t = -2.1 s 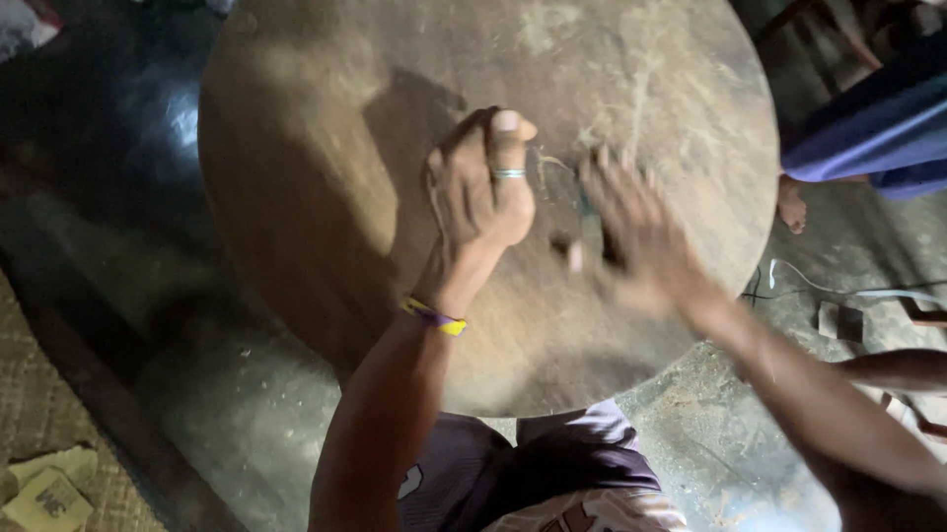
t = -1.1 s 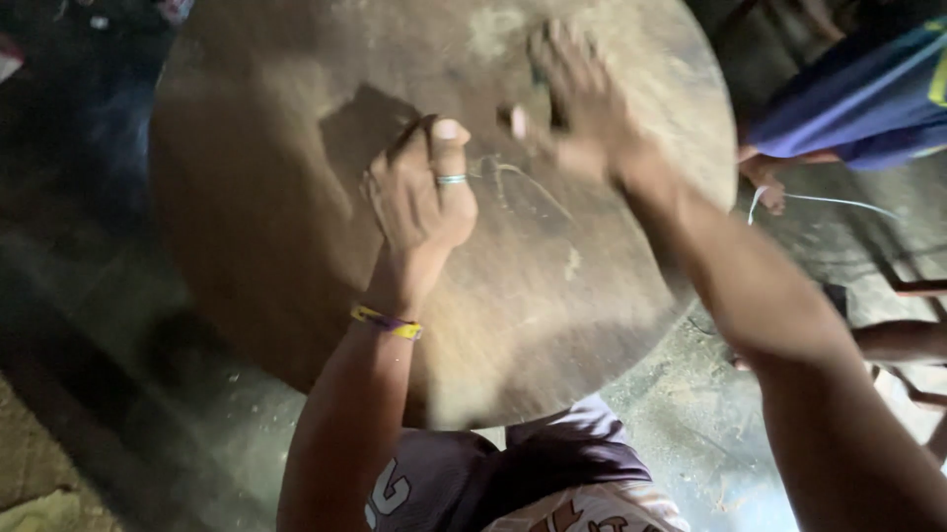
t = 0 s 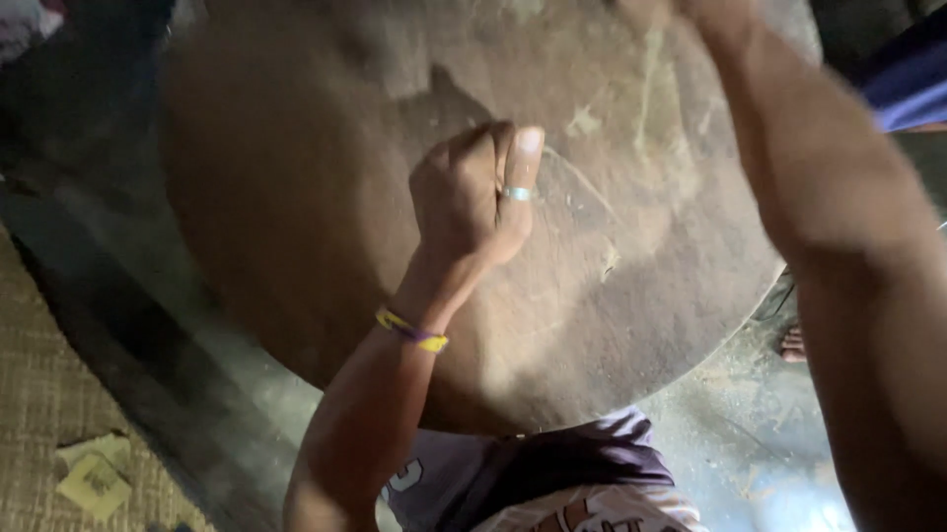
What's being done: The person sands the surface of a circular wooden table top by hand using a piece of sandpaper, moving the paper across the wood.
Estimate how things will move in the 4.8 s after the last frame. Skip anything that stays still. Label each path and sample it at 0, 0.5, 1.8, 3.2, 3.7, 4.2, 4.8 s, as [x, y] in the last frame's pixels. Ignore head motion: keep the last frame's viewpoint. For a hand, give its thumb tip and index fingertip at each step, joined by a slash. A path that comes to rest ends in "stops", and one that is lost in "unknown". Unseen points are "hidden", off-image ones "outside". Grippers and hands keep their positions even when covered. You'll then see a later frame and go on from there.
small dark sandpaper piece: [677, 161] [685, 67] [722, 282] outside [722, 248] [725, 216] [729, 176]
left hand: [536, 140]/[509, 172] [489, 119]/[516, 137] [504, 105]/[529, 135] [513, 113]/[532, 139] [563, 161]/[540, 199] [555, 133]/[531, 175] [521, 122]/[539, 149]

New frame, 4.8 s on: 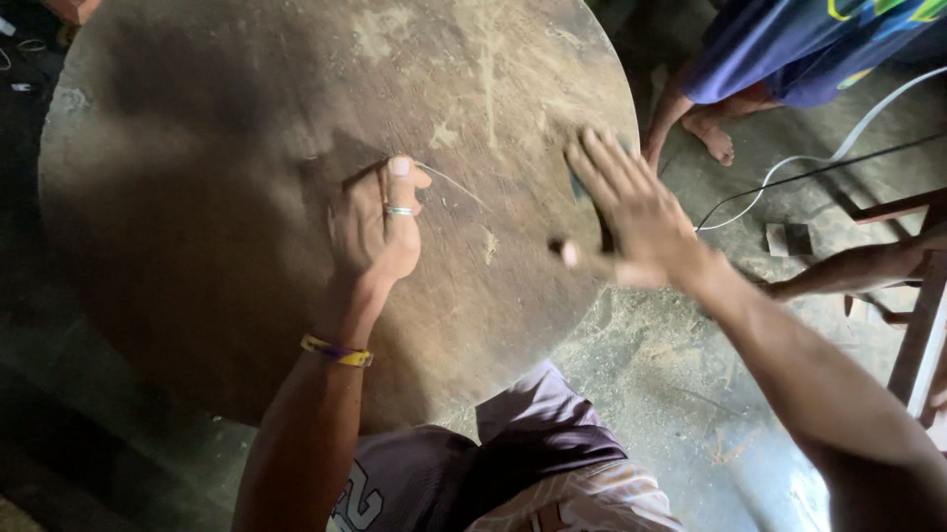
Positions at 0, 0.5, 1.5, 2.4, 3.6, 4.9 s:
small dark sandpaper piece: [589, 177] [552, 91] [527, 95] [531, 77] [562, 220] [522, 100]
left hand: [396, 163]/[428, 184] [427, 169]/[444, 192] [415, 169]/[440, 198] [412, 166]/[438, 196] [397, 167]/[427, 199] [398, 163]/[428, 194]
right hand: [563, 253]/[567, 144] [525, 136]/[539, 58] [494, 137]/[516, 63] [490, 121]/[516, 56] [535, 275]/[545, 190] [481, 148]/[501, 80]

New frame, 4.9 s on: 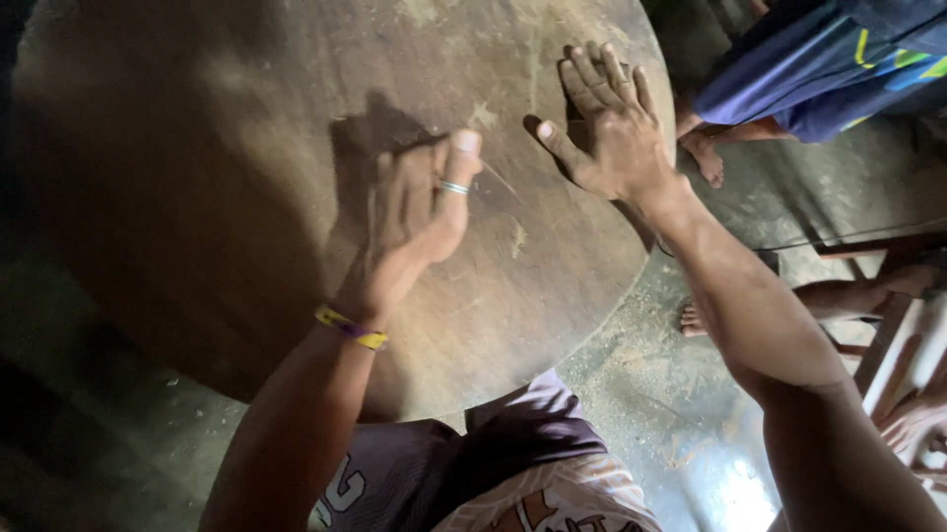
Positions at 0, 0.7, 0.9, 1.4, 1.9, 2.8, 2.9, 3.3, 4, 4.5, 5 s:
small dark sandpaper piece: [589, 86] [587, 95] [583, 53] [623, 184] [631, 264] [617, 180] [602, 123] [583, 37] [630, 164] [600, 28] [626, 168]
left hand: [466, 136]/[478, 174] [470, 139]/[465, 186] [446, 126]/[467, 167] [465, 130]/[477, 171] [446, 125]/[464, 166] [444, 130]/[465, 167] [442, 132]/[463, 168] [414, 120]/[448, 159] [484, 149]/[439, 188] [476, 145]/[432, 183] [493, 146]/[454, 182]
right hand: [538, 132]/[566, 60] [544, 125]/[571, 52] [540, 86]/[564, 19] [591, 220]/[610, 148] [593, 306]/[619, 227] [584, 212]/[607, 143] [570, 147]/[595, 84] [543, 50]/[573, 11] [583, 204]/[607, 127] [549, 73]/[578, 0] [580, 245]/[595, 148]

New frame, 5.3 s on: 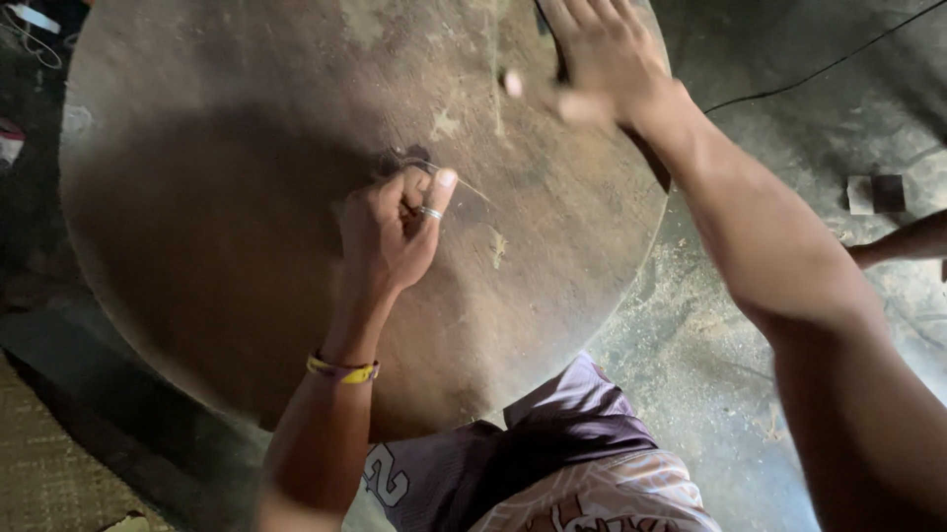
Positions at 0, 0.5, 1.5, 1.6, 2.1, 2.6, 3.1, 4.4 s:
small dark sandpaper piece: [553, 18] [610, 240] [540, 68] [568, 159] [545, 82] [586, 164] [628, 248] [600, 206]
left hand: [446, 177]/[405, 224] [439, 178]/[399, 227] [435, 181]/[404, 233] [445, 179]/[424, 226] [474, 187]/[467, 216] [445, 183]/[426, 224] [465, 177]/[425, 225] [444, 194]/[437, 228]
right hand: [501, 80]/outside [554, 328]/[578, 200] [486, 142]/[521, 23] [522, 237]/[545, 108] [499, 156]/[534, 39] [461, 23]/outside [568, 333]/[598, 210] [551, 281]/[581, 157]

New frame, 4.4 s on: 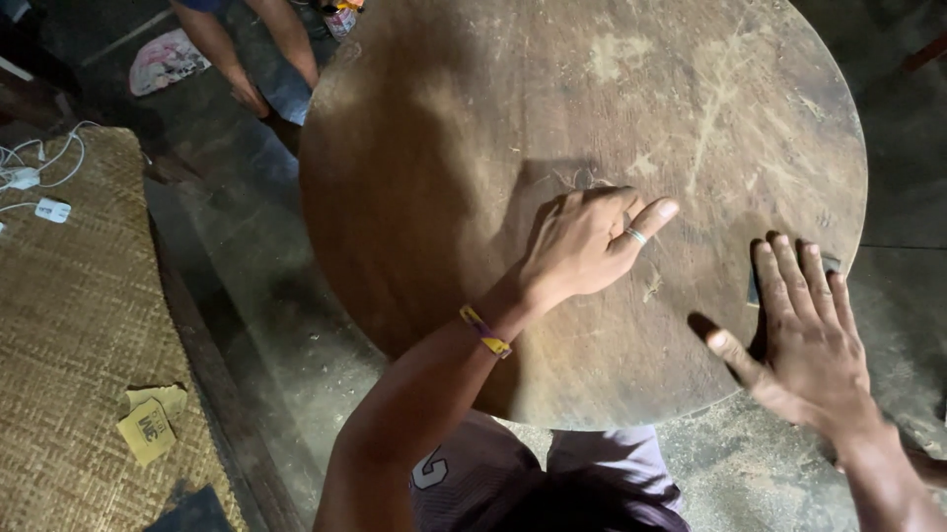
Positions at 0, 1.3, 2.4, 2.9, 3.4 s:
small dark sandpaper piece: [778, 281] [754, 190] [731, 54] [751, 290] [752, 85]
left hand: [665, 211]/[623, 241] [650, 195]/[606, 228] [634, 197]/[616, 228] [657, 206]/[636, 225] [651, 219]/[608, 252]
right hand: [709, 328]/[765, 235] [691, 240]/[744, 148] [658, 84]/[730, 19] [683, 338]/[736, 244] [689, 130]/[751, 53]

